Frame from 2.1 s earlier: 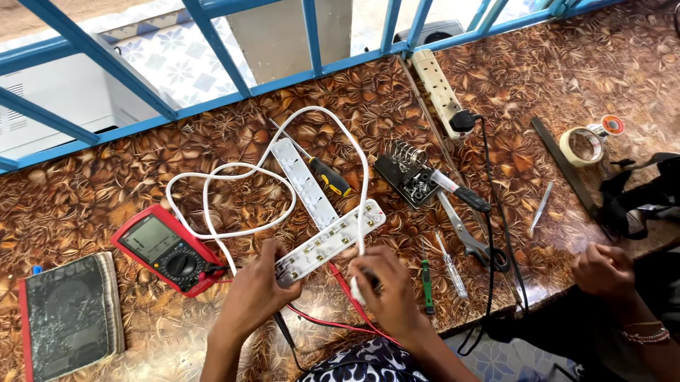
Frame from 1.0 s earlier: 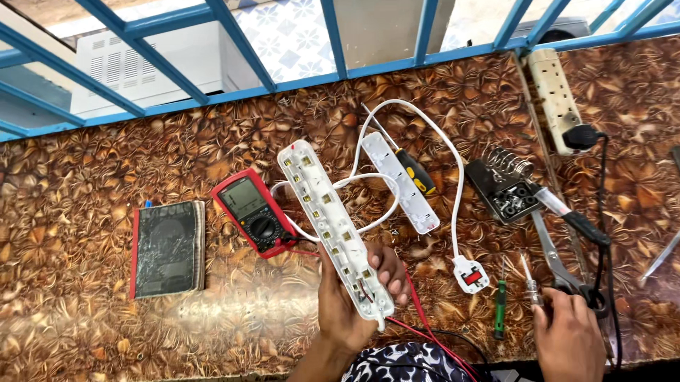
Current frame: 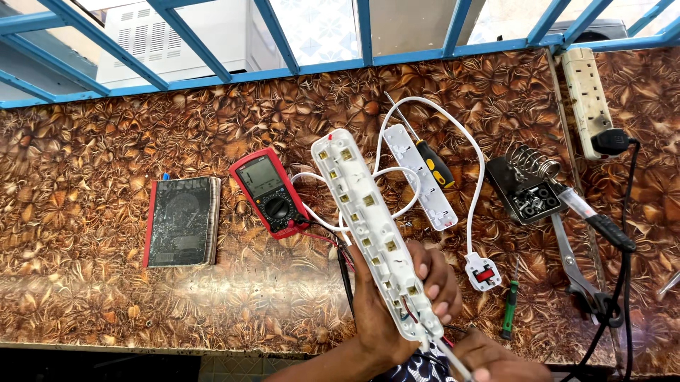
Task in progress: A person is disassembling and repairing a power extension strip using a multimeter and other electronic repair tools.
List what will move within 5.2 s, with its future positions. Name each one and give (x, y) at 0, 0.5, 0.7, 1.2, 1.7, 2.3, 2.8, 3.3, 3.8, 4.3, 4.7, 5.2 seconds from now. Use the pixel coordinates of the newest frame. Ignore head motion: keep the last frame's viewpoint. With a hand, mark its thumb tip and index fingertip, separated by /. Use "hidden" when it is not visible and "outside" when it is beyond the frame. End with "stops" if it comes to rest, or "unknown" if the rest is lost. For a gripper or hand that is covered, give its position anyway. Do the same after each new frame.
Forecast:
opened white power strip with cord and plug: (376, 233) (403, 240) (407, 240) (417, 243) (413, 230) (350, 206) (321, 239) (319, 226) (352, 199) (367, 196) (366, 196) (380, 198)
clear-handled tester screwdriver: (453, 359) (442, 359) (440, 356) (438, 353) (438, 337) (407, 284) (389, 255) (407, 263) (420, 258) (392, 274) (382, 277) (379, 267)
left hand: (356, 248)/(420, 280) (381, 251)/(441, 292) (385, 251)/(444, 293) (390, 251)/(452, 297) (397, 229)/(448, 261) (349, 226)/(382, 199) (361, 252)/(364, 221) (351, 235)/(360, 210) (348, 213)/(398, 216) (372, 207)/(384, 226) (374, 210)/(383, 230) (379, 212)/(393, 217)
right hand: (482, 374)/outside outside/(445, 369) (442, 381)/(442, 369) (442, 369)/(441, 371) (444, 358)/(440, 341) (407, 273)/(414, 257) (391, 253)/(388, 248) (405, 253)/(417, 243) (405, 250)/(409, 244) (386, 266)/(392, 253) (379, 268)/(383, 262) (375, 255)/(379, 259)

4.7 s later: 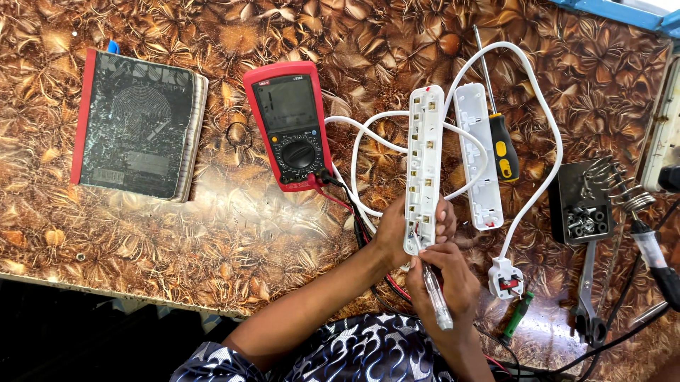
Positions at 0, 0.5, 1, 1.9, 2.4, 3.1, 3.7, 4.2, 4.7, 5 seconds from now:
opened white power strip with cord and plug: (423, 170) (430, 173) (435, 175) stops
clear-handled tester screwdriver: (431, 285) (440, 280) (454, 272) (459, 261) (465, 220) (454, 218) (450, 217) (441, 218) (443, 213) (443, 213)
left hand: (425, 189)/(437, 222) (420, 187)/(442, 203) (424, 188)/(445, 207) (424, 187)/(445, 211) (422, 185)/(454, 199) (419, 184)/(455, 194) (413, 184)/(447, 194) (410, 184)/(441, 195) (412, 183)/(449, 189) (412, 184)/(448, 190)
right hand: (415, 263)/(422, 258) (421, 251)/(423, 256) (429, 245)/(432, 249) (432, 237)/(435, 237) (436, 222)/(440, 220) (428, 219)/(436, 234) (425, 223)/(432, 225) (418, 223)/(423, 230) (423, 225)/(444, 242) (423, 225)/(441, 239)

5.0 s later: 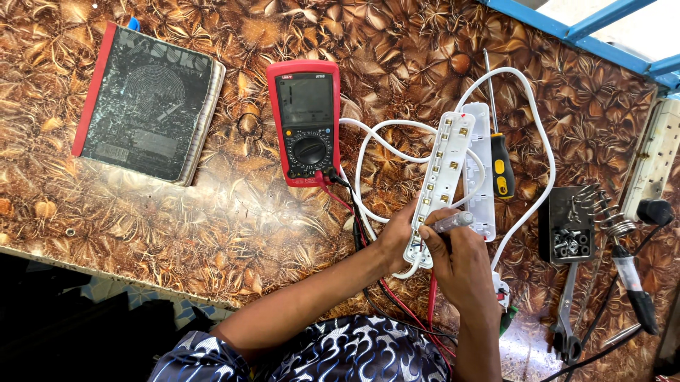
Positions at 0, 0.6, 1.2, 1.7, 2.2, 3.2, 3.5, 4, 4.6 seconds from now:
clear-handled tester screwdriver: (446, 224) (452, 225) (463, 241) (461, 260) (447, 278) (442, 284) (442, 283) (446, 281) (450, 276)
left hand: (417, 194)/(450, 203) (420, 192)/(455, 204) (419, 195)/(447, 218) (417, 195)/(448, 213) (415, 195)/(450, 206) (414, 193)/(451, 210) (415, 192)/(451, 211) (416, 191)/(450, 207) (415, 192)/(448, 204)
right hand: (426, 233)/(442, 249) (428, 232)/(435, 240) (433, 237)/(436, 232) (429, 242)/(439, 239) (428, 247)/(438, 249) (427, 250)/(434, 255) (427, 250)/(435, 253) (425, 251)/(432, 251) (427, 247)/(436, 247)

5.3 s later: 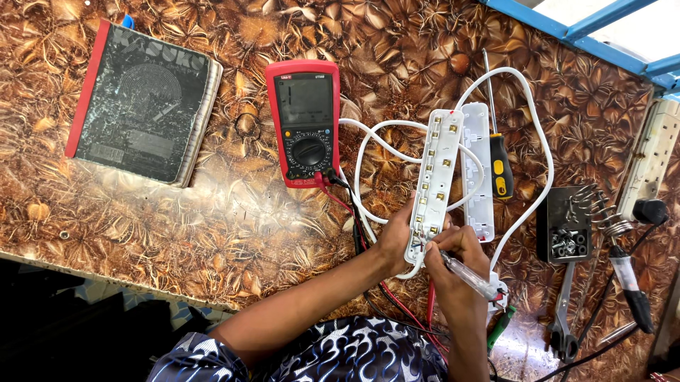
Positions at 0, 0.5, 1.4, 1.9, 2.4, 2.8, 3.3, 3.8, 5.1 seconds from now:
clear-handled tester screwdriver: (459, 270) (463, 263) (460, 270) (463, 269) (463, 270) (464, 268) (466, 269) (475, 271) (456, 261)
right hand: (429, 248)/(436, 248) (431, 243)/(438, 244) (431, 244)/(438, 248) (433, 242)/(439, 249) (431, 244)/(437, 247) (431, 245)/(437, 246) (431, 247)/(438, 248) (436, 248)/(451, 244) (429, 253)/(427, 245)

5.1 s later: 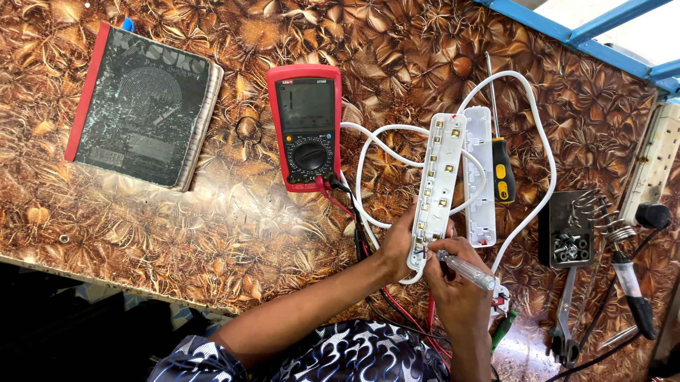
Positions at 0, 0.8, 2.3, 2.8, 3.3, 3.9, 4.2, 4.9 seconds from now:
clear-handled tester screwdriver: (458, 265) (461, 266) (463, 265) (453, 272) (446, 279) (454, 280) (460, 285) (454, 286)

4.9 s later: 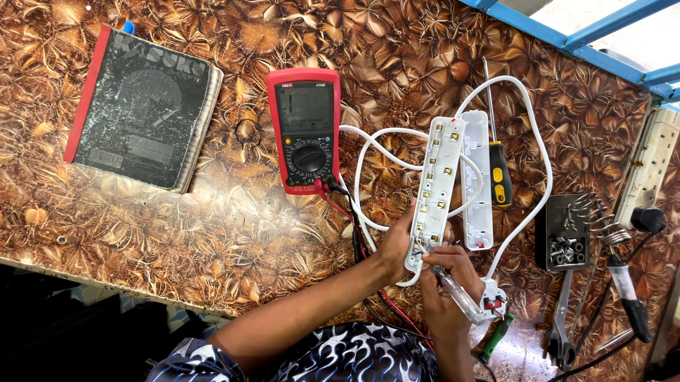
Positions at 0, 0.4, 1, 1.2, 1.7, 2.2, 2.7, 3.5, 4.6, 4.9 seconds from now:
clear-handled tester screwdriver: (452, 288) (451, 287) (447, 290) (446, 292) (460, 291) (461, 286) (468, 282) (453, 290) (465, 281) (465, 281)

